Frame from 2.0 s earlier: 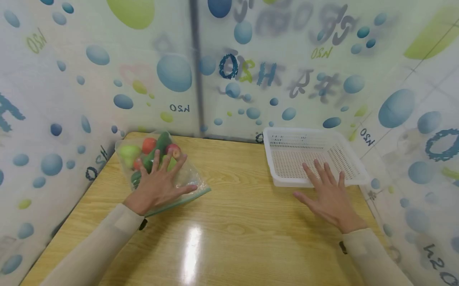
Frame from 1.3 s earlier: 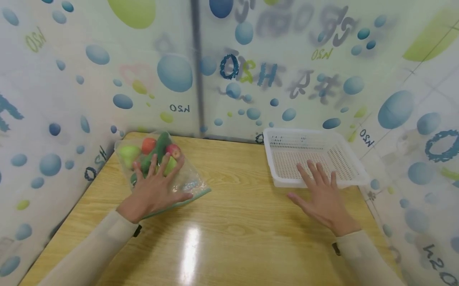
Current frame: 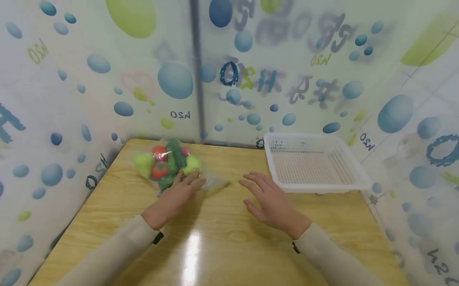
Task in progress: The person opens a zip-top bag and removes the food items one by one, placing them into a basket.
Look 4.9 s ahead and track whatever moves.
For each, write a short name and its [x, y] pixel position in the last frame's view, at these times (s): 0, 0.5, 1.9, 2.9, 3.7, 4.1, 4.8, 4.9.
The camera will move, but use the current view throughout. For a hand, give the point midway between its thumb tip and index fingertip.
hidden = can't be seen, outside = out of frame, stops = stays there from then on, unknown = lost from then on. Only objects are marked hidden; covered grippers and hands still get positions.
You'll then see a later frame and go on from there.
clear zip-top bag of produce: [174, 166] [196, 171] [208, 171] [204, 169] stops
small dark red fruit: hidden hidden [225, 186] hidden [219, 183] [217, 182] [214, 180] [213, 179]
dark green avocado: [167, 182] [196, 182] hidden hidden hidden hidden hidden hidden
green pear with stem: [191, 165] [214, 167] [230, 171] [228, 168] [227, 170] stops
left hand: [196, 186] [218, 195] [209, 192] [209, 192] [200, 187] [192, 183] [185, 181] [184, 181]
right hand: [239, 192] [230, 197] [229, 195] [212, 192] [219, 193] [227, 193] [235, 192] [235, 192]

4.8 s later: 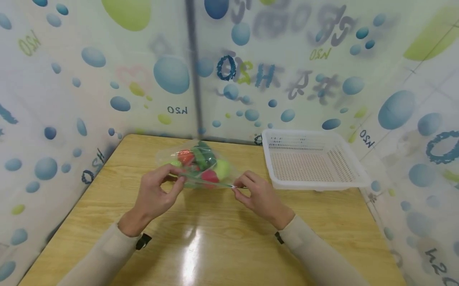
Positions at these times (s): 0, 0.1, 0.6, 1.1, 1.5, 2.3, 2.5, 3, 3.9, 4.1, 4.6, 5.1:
clear zip-top bag of produce: [200, 166] [200, 166] [198, 167] [195, 169] [195, 174] [198, 181] [198, 180] [198, 179] [199, 174] stops
small dark red fruit: [209, 176] [209, 176] [205, 178] [201, 180] [202, 187] hidden hidden hidden [210, 198] [210, 198] [210, 198] [206, 200]
dark green avocado: hidden hidden hidden [178, 182] [179, 189] [190, 187] [189, 187] hidden hidden hidden [202, 189] [202, 189]
green pear with stem: [222, 168] [221, 168] [219, 170] [215, 172] [214, 176] [217, 183] [218, 183] [219, 180] stops
left hand: [180, 178] [179, 178] [171, 178] [163, 179] [176, 195] [206, 212] [207, 208] [207, 193] [210, 187] [207, 184] [199, 176] [198, 179]
right hand: [231, 189] [232, 189] [238, 188] [243, 188] [243, 189] [243, 191] [243, 190] [243, 189] [213, 199] [207, 198] [204, 199] [200, 202]

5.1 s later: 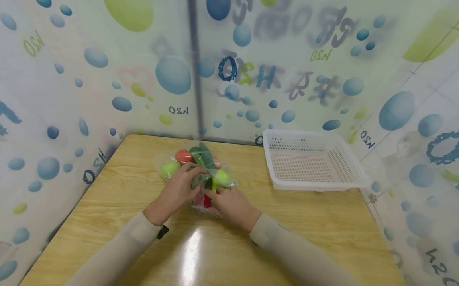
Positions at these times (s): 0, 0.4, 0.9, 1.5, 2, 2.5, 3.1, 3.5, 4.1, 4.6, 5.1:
small dark red fruit: [207, 200] [207, 201] [212, 200] [219, 194] [229, 187] [253, 172] [280, 160] [291, 158] [300, 160] [300, 162] [290, 176]
left hand: [199, 180] [197, 179] [196, 180] [198, 180] [198, 182] [200, 184] [201, 187] stops
right hand: [201, 202] [203, 202] [209, 201] [213, 198] [223, 190] [247, 174] [275, 160] [287, 158] [295, 159] [294, 161] [291, 159]

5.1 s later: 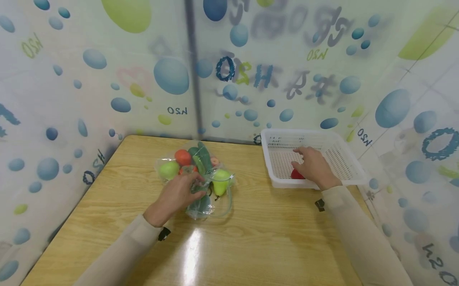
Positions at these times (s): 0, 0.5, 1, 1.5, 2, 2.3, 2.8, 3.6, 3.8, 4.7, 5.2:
dark green avocado: [203, 193] [203, 193] [203, 193] [203, 193] [203, 193] [203, 193] [206, 195] [207, 199] [208, 199] [216, 195] [224, 189]
right hand: [289, 157] [275, 154] [255, 164] [234, 179] [214, 193] [208, 197] [202, 195] [198, 201] [200, 201] [211, 197] [219, 191]

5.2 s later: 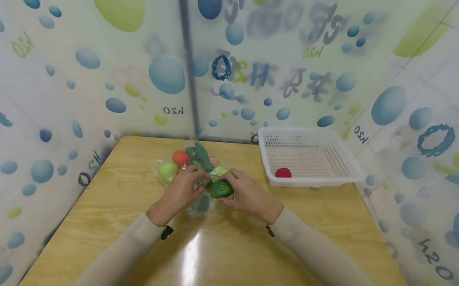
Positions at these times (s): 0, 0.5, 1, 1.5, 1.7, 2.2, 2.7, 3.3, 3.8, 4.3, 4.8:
dark green avocado: [221, 189] [229, 182] [240, 174] [254, 165] [261, 162] [282, 153] [294, 151] [300, 159] [296, 163] stops
left hand: [202, 184] [205, 183] [202, 177] [199, 176] [198, 175] [195, 176] [193, 178] [192, 179] [192, 180] [194, 179] [196, 175]
right hand: [216, 191] [224, 184] [233, 177] [248, 166] [256, 162] [277, 153] [291, 150] [296, 154] [298, 153] [275, 147] [241, 163]

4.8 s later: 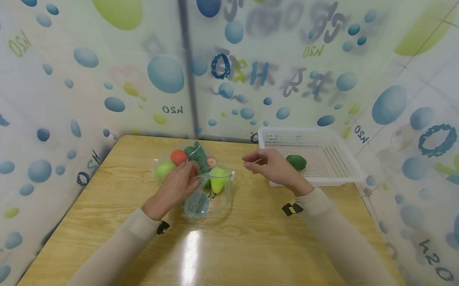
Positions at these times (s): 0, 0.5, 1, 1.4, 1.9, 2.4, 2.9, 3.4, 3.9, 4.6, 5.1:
green pear with stem: [218, 179] [218, 179] [218, 179] [217, 182] [215, 186] [214, 189] [214, 189] [219, 188] [224, 182] [242, 168] [265, 157]
left hand: [195, 175] [200, 173] [204, 170] [204, 171] [205, 175] [206, 176] [205, 176] [205, 177] [205, 176] [205, 174] [200, 173]
right hand: [240, 163] [218, 187] [210, 186] [215, 181] [214, 186] [211, 189] [211, 189] [215, 188] [221, 183] [238, 167] [262, 155]

